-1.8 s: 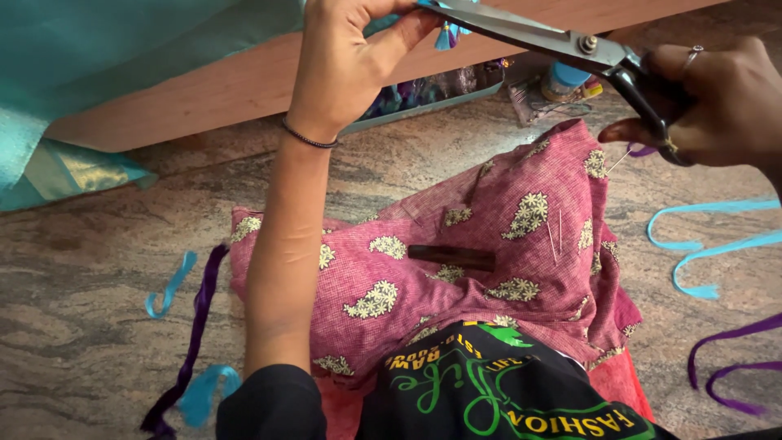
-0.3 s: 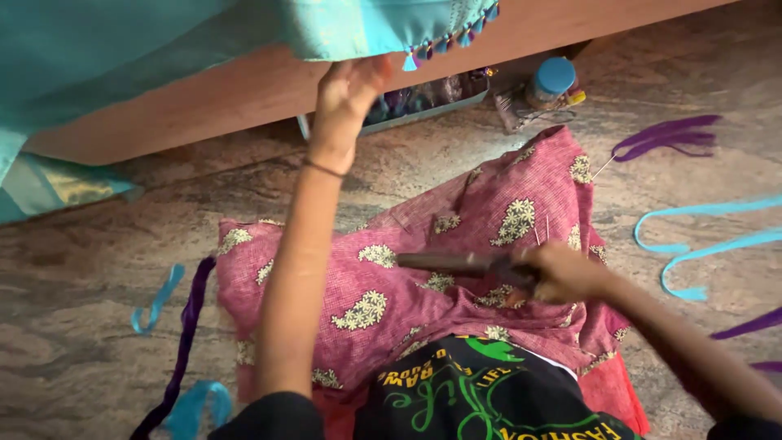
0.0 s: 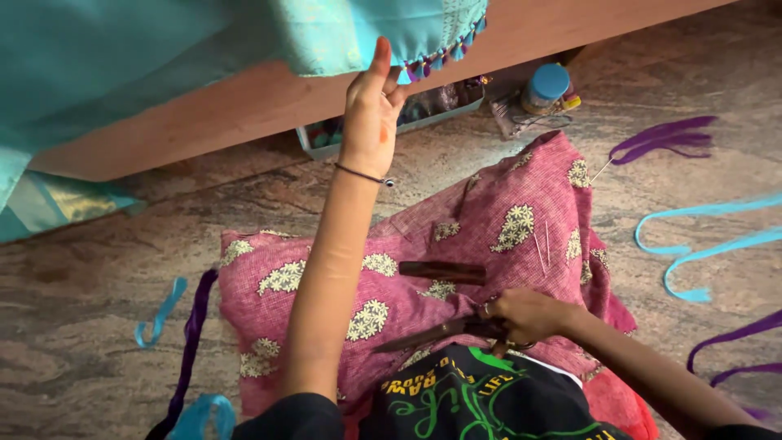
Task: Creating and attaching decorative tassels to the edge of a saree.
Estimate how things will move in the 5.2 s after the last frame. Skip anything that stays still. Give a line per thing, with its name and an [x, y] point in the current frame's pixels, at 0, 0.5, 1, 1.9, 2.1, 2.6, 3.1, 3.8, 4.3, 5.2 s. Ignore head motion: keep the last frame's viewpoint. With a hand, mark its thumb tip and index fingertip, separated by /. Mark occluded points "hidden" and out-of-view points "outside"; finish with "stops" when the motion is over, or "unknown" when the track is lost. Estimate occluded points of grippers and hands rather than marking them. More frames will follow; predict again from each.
black-handled metal scissors: [455, 328] [484, 331] stops
turquoise silk saree with tassels: [183, 49] [178, 38] [189, 15] [209, 6] [210, 4] [217, 2] outside [228, 4] [208, 7] outside
left hand: [379, 52]/[391, 66] [412, 78]/[414, 89] [379, 64]/[413, 53] [425, 73]/[427, 71] [432, 79]/[433, 83] [439, 73]/[451, 69] [449, 71]/[445, 61] [400, 55]/[420, 62] [386, 39]/[436, 8] [409, 83]/[400, 70]
right hand: [496, 355]/[496, 329] [512, 190]/[503, 168] [519, 16]/[495, 16] [534, 17]/[531, 30] [540, 15]/[542, 32] [546, 10]/[547, 28] [482, 58]/[477, 42] [547, 52]/[527, 53] [512, 14]/[502, 18] [574, 26]/outside

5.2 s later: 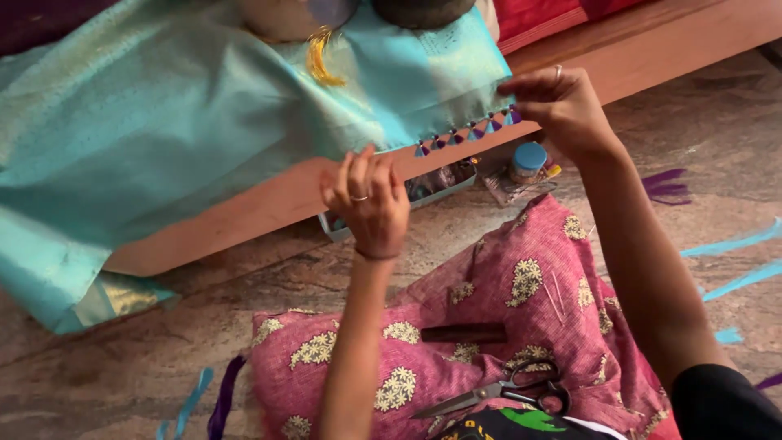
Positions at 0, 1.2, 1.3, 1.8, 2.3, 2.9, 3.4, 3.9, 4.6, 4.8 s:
turquoise silk saree with tassels: [226, 122] [232, 129] [234, 130] [223, 130] [213, 130] [219, 127] [293, 132] hidden hidden hidden
left hand: [386, 167]/[377, 158] [411, 132]/[406, 135] [411, 132]/[405, 136] [406, 159]/[392, 155] [412, 153]/[409, 155] [365, 154]/[399, 131] [380, 152]/[377, 148] [433, 265]/[431, 265] [385, 269]/[383, 266] [414, 281]/[401, 284]
right hand: [511, 109]/[502, 90] [508, 69]/[511, 71] [510, 71]/[512, 73] [518, 104]/[511, 96] [449, 138]/[448, 127] [485, 188]/[486, 176] [595, 248]/[597, 242] [588, 226]/[584, 223] [603, 281]/[601, 277] [600, 297]/[599, 295]

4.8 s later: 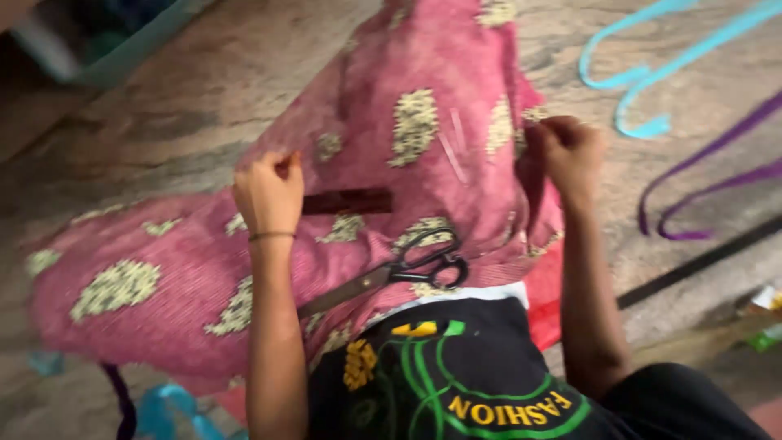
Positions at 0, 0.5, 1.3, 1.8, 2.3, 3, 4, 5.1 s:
light blue silk thread bundle: [613, 27] [613, 27] [613, 27] [744, 41] [752, 114] [428, 89] [383, 127] [407, 149]
left hand: [299, 154]/[284, 160] [324, 138]/[320, 151] outside outside [612, 136]/[602, 133] [363, 76]/[368, 95] [499, 127]/[490, 120] [524, 170]/[523, 130]
right hand: [544, 128]/[543, 124] [537, 139]/[535, 132] [623, 113]/[629, 112] [647, 101]/[645, 100] outside [506, 116]/[496, 111] [500, 129]/[491, 121] [526, 150]/[515, 138]

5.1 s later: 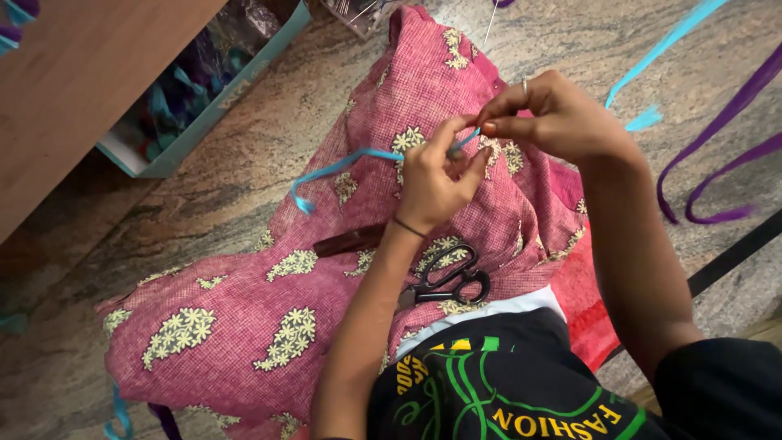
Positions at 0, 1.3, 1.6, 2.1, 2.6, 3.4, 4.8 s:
light blue silk thread bundle: [373, 153] [331, 167] [334, 169] [335, 170] [338, 175] [330, 179] [413, 147]
long silver sewing needle: hidden [457, 131] [475, 138] [475, 146] [445, 147] hidden [441, 161]
left hand: [488, 149]/[475, 115] [430, 144]/[433, 139] [436, 143]/[438, 139] [431, 149]/[432, 145] [422, 150]/[425, 144] [405, 145]/[410, 145] [421, 112]/[421, 107]
right hand: [488, 133]/[477, 125] [469, 138]/[469, 127] [470, 138]/[480, 138] [470, 148]/[481, 150] [454, 155]/[465, 157] [426, 141]/[420, 131] [439, 158]/[438, 176]

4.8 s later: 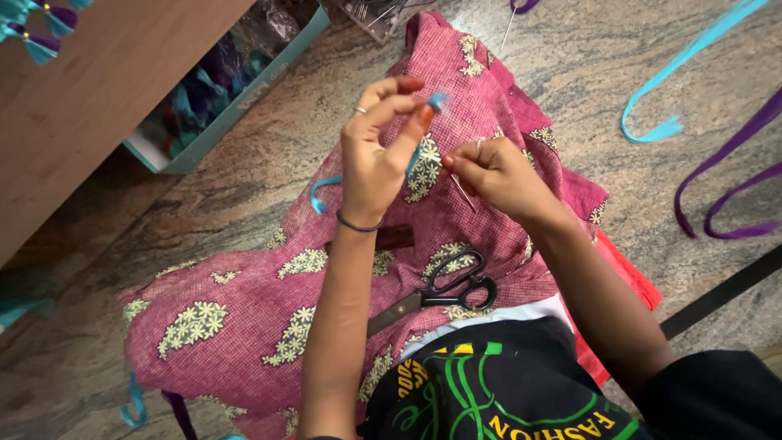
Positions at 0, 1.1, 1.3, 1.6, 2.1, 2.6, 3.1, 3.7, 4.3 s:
light blue silk thread bundle: [415, 149] hidden hidden outside stops
light blue silk thread bundle: [679, 60] [679, 60] [679, 60] [679, 60] [679, 60] [721, 40] [738, 12] [420, 84] [408, 105]
long silver sewing needle: [450, 165] hidden hidden [565, 84] [565, 84] [565, 84] [565, 84] [565, 84] hidden
left hand: [429, 116]/[430, 111] [364, 167]/[359, 159] [365, 167]/[358, 157] [371, 167]/[364, 155] [374, 164]/[366, 150] [370, 141]/[367, 134] [560, 147]/[564, 128] [393, 98]/[404, 112] [291, 147]/[300, 157]

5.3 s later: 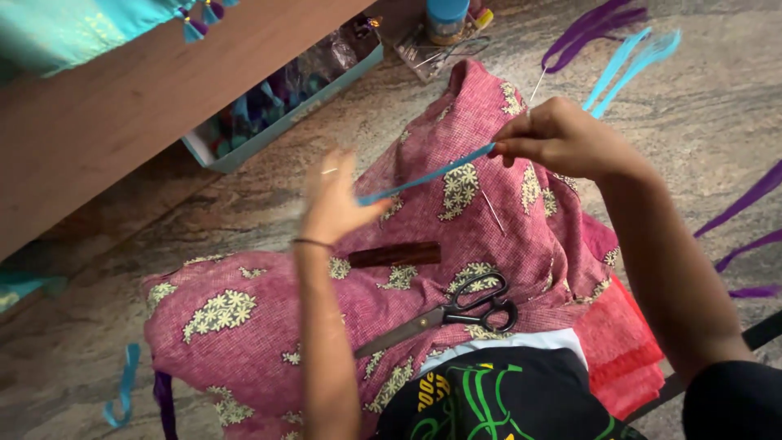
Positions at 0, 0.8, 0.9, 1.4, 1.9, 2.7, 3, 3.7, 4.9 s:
light blue silk thread bundle: [428, 177] [321, 119] [323, 124] [320, 107] [314, 98] [295, 103] [300, 116] [298, 125] [304, 187]
left hand: [387, 204]/[353, 154] [319, 66]/[356, 26] [321, 52]/[379, 34] [296, 26]/[324, 54] [279, 15]/[313, 22] [249, 19]/[299, 13] [256, 20]/[291, 65] [247, 16]/[272, 69] [221, 92]/[253, 101]
right hand: [500, 150]/[492, 146] [362, 117]/[354, 88] [350, 109]/[341, 86] [346, 97]/[355, 88] [351, 93]/[368, 89] [368, 105]/[360, 94] [376, 98]/[366, 99] [421, 121]/[418, 102] unknown

